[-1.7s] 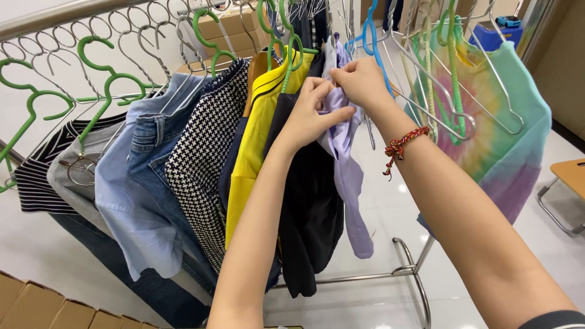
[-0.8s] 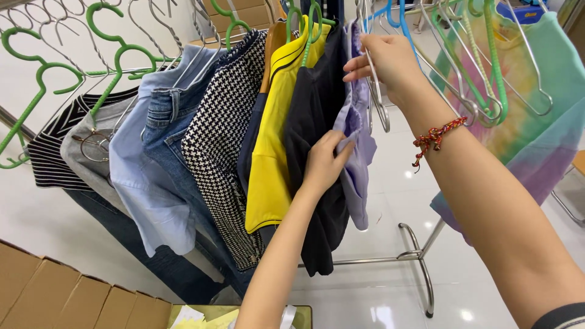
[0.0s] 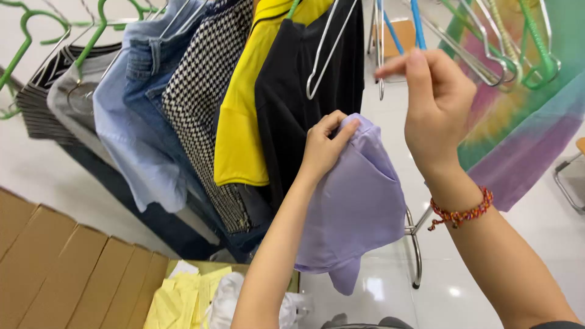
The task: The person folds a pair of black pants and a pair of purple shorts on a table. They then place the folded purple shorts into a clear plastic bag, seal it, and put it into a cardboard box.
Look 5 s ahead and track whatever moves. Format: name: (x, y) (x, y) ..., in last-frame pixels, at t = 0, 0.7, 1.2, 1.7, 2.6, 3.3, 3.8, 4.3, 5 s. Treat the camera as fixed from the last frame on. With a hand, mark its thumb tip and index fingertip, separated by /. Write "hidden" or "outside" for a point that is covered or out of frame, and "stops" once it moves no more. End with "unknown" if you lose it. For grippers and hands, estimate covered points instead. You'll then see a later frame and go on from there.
lilac shorts: (355, 201) (428, 318) outside outside outside outside outside outside outside
left hand: (355, 122)/(349, 136) (401, 273)/(407, 267) outside outside outside outside outside outside outside
right hand: (408, 56)/(384, 75) (403, 277)/(392, 276) outside outside outside outside outside outside outside

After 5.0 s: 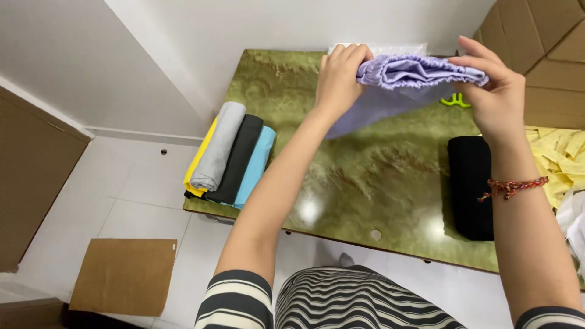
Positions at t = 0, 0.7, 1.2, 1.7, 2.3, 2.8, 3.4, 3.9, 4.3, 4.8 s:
lilac shorts: (393, 91) (362, 140) (360, 145) (362, 151) (349, 164) (358, 165) (357, 161) (359, 158) stops
left hand: (364, 77)/(368, 71) (330, 176)/(330, 167) (312, 140)/(307, 140) (320, 130)/(314, 134) (312, 143)/(294, 143) (304, 134)/(290, 135) (309, 140)/(298, 130) (333, 161)/(328, 143) (348, 176)/(330, 147) (346, 179)/(329, 150)
right hand: (450, 83)/(451, 62) (377, 200)/(380, 191) (402, 129)/(410, 126) (407, 132)/(411, 133) (384, 145)/(391, 127) (317, 161)/(310, 140) (316, 162)/(315, 132) (359, 181)/(360, 178) (367, 221)/(352, 202) (370, 206)/(362, 197)

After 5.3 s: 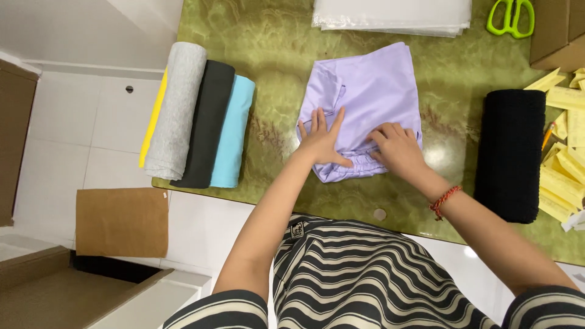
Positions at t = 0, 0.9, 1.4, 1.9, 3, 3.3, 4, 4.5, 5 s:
lilac shorts: (366, 111) (366, 101) (370, 102) (376, 118) (376, 130) (371, 128) (454, 143) (465, 145) (468, 142)
left hand: (354, 169)/(342, 109) (344, 129)/(333, 127) (340, 129)/(336, 105) (348, 126)/(336, 118) (374, 133)/(376, 106) (380, 129)/(388, 110) (384, 147)/(384, 123) (376, 153)/(378, 129) (371, 154)/(373, 130)
right hand: (376, 155)/(371, 142) (373, 123)/(377, 116) (382, 142)/(375, 125) (383, 126)/(387, 116) (387, 118)/(392, 117) (373, 154)/(379, 124) (438, 170)/(462, 146) (445, 170)/(473, 147) (450, 167)/(479, 146)

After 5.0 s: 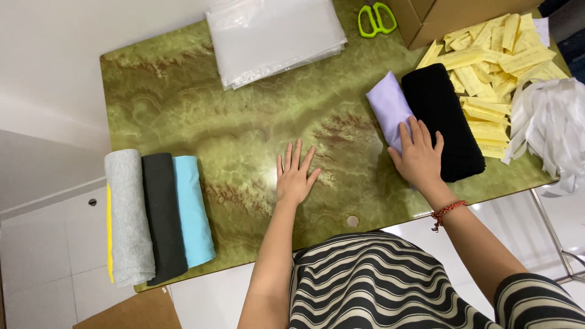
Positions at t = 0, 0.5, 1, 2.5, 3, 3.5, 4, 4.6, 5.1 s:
clear plastic zip bag: hidden hidden hidden (287, 39) (291, 53) (288, 70) (288, 84) (262, 97) (245, 106)
left hand: (321, 167)/(314, 146) (318, 169)/(312, 148) (294, 170)/(282, 153) (241, 88)/(234, 94) (247, 103)/(246, 107) (252, 114)/(254, 120) (258, 114)/(262, 116) (171, 108)/(176, 96) (175, 136)/(180, 122)
right hand: (389, 149)/(401, 123) (373, 141)/(384, 113) (340, 147)/(339, 132) (319, 95)/(320, 85) (333, 84)/(337, 71) (345, 75)/(358, 69) (341, 72)/(321, 81) (300, 109)/(304, 96) (273, 125)/(271, 119)

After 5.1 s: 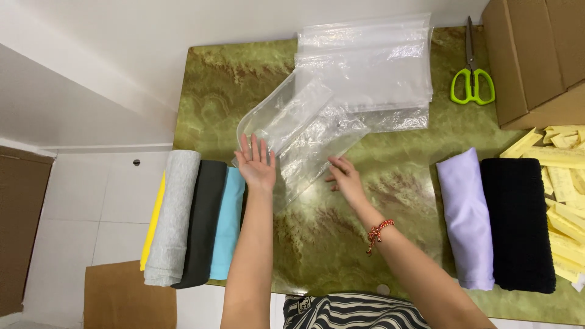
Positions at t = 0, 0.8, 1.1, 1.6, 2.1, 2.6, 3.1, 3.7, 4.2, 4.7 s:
clear plastic zip bag: (306, 133) (364, 90) (362, 89) (362, 105) (325, 197) (340, 187) stops
left hand: (235, 149)/(243, 136) (305, 170)/(311, 165) (304, 163)/(296, 156) (336, 189)/(339, 188) (350, 203)/(355, 195) (307, 121)/(307, 118) (304, 99)/(299, 101) (306, 74)/(301, 74) (311, 93)/(302, 92) (303, 89)/(295, 83)
right hand: (330, 165)/(330, 157) (378, 120)/(386, 94) (354, 165)/(359, 149) (360, 159)/(371, 150) (379, 198)/(372, 182) (412, 138)/(418, 124) (426, 103)/(435, 103) (431, 80)/(431, 84) (398, 107)/(400, 96) (400, 104)/(399, 101)

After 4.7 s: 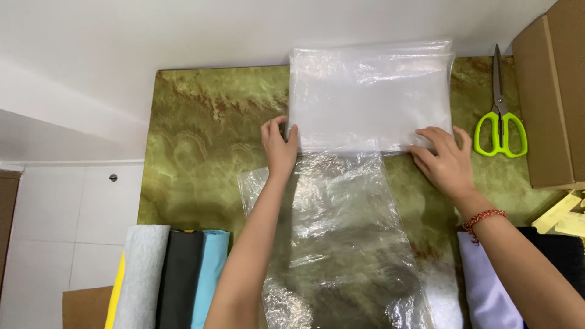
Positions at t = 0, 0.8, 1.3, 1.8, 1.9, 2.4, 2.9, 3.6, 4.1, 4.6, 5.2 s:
clear plastic zip bag: (336, 245) (340, 246) (334, 208) (316, 186) (313, 183) (310, 189) (315, 188) (322, 194) (320, 184) (317, 186) (298, 190)
stack of clear plastic bags: (370, 99) (376, 166) stops
left hand: (296, 128)/(287, 120) (314, 307)/(314, 290) (323, 319)/(314, 292) (316, 296)/(303, 267) (313, 290)/(301, 262) (371, 286)/(375, 269) (306, 308)/(298, 292) (296, 318)/(296, 315) (300, 293)/(303, 304) (300, 287)/(305, 293) (253, 303)/(252, 317)
right hand: (412, 151)/(411, 149) (357, 315)/(358, 286) (348, 281)/(344, 253) (429, 260)/(431, 240) (429, 263)/(431, 245) (414, 262)/(414, 258) (423, 252)/(421, 251) (296, 306)/(293, 316) (302, 300)/(300, 315) (304, 296)/(306, 309) (404, 243)/(401, 249)

